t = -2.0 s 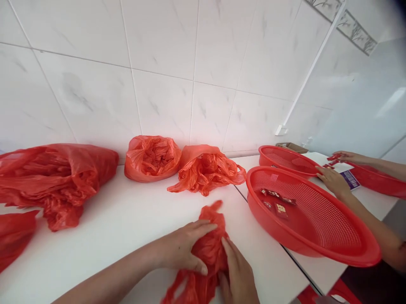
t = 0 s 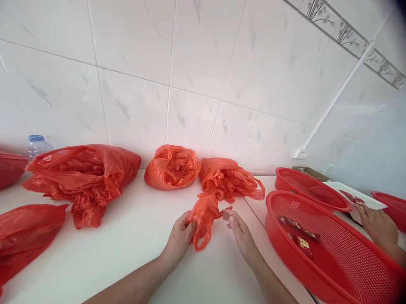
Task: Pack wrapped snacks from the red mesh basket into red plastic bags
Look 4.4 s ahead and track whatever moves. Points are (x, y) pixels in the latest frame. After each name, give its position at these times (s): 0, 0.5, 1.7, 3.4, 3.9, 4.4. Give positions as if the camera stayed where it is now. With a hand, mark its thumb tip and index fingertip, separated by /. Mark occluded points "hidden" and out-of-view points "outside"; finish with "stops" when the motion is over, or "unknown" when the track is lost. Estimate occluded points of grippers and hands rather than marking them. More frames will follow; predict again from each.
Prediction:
red plastic bag: (204, 218) (206, 210) (205, 214) (214, 241) (217, 239) (208, 230)
left hand: (199, 223)/(203, 225) (193, 206)/(195, 205) (193, 200)/(195, 199) (191, 247)/(209, 225) (207, 236)/(212, 226) (204, 257)/(222, 251)
right hand: (229, 219)/(222, 211) (228, 210)/(230, 212) (221, 219)/(220, 223) (232, 232)/(227, 230) (236, 211)/(233, 213) (284, 233)/(280, 225)

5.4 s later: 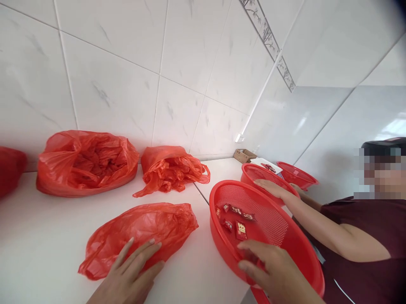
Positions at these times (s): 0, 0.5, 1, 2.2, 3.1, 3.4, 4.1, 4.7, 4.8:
red plastic bag: (141, 236) (141, 234) (146, 238) (150, 241) (146, 245) (145, 247) (141, 253) (91, 285) (92, 280)
red mesh basket: (263, 236) (255, 248) stops
handful of wrapped snacks: (242, 226) hidden hidden (151, 234) (151, 234) (151, 234) (140, 235) hidden hidden
handful of wrapped snacks: (225, 216) (225, 216) (225, 216) (220, 215) (167, 217) (152, 241) (146, 252) hidden hidden
left hand: (146, 278)/(162, 267) (147, 281)/(163, 268) (150, 288)/(165, 277) (152, 283)/(166, 283) (152, 288)/(162, 293) unknown

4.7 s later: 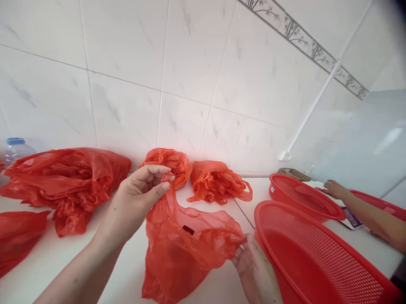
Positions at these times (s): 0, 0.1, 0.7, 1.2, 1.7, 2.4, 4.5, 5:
red plastic bag: (184, 249) (183, 246) (183, 241) (202, 240) (195, 257) (199, 256) outside outside
left hand: (171, 183)/(168, 172) (169, 181)/(166, 172) (162, 180)/(160, 165) (167, 189)/(172, 185) (194, 213)/(203, 194) (198, 205)/(195, 214) outside/(1, 303) outside
right hand: (250, 234)/(236, 232) (249, 234)/(235, 232) (254, 216)/(253, 218) (257, 190)/(250, 198) (199, 205)/(191, 214) (210, 218)/(201, 214) unknown

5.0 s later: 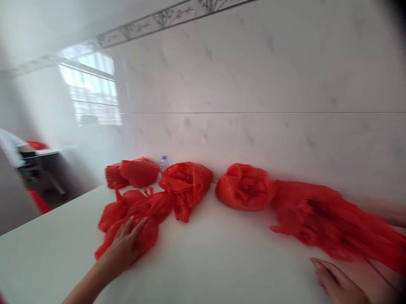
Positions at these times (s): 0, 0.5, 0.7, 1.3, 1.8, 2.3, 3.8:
left hand: (138, 245)/(146, 219) (215, 272)/(224, 241) outside/(282, 271) (299, 272)/(290, 248) (301, 270)/(290, 247) (299, 269)/(286, 239) (300, 252)/(288, 228)
right hand: (315, 262)/(311, 264) (320, 261)/(310, 260) (325, 264)/(319, 255) outside outside unknown

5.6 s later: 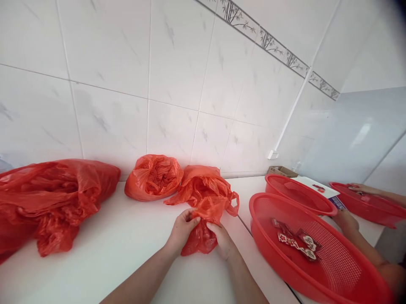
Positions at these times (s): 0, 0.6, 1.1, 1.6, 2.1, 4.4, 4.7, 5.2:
red plastic bag: (204, 226) (198, 212) (200, 231) (215, 254) (207, 249) (202, 245) stops
handful of wrapped snacks: (289, 238) (289, 238) (289, 238) (289, 238) (289, 238) (241, 215) (215, 258) (215, 258)
left hand: (202, 218)/(199, 209) (164, 205)/(164, 200) (154, 223)/(155, 217) (193, 262)/(197, 259) (197, 250)/(201, 244) (210, 294)/(212, 295) (208, 289)/(218, 290) (206, 286)/(215, 285)
right hand: (206, 225)/(203, 219) (230, 216)/(230, 211) (238, 214)/(228, 214) (239, 228)/(232, 226) (218, 259)/(211, 241) (247, 223)/(236, 210) (251, 212)/(245, 195) unknown

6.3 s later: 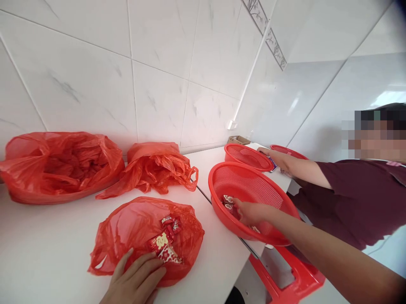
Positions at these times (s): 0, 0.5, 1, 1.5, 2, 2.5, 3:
red plastic bag: (147, 240) (152, 239) (156, 238) (151, 248) (146, 236) (82, 252) (73, 263)
dark red wrapped snack: hidden (248, 204) (240, 198) (130, 243) (115, 249) hidden hidden
right hand: (240, 227)/(231, 204) (239, 202)/(241, 200) (234, 204)/(238, 204) (185, 217)/(184, 202) (189, 212)/(188, 203) (183, 178)/(194, 181) (177, 185)/(186, 192)

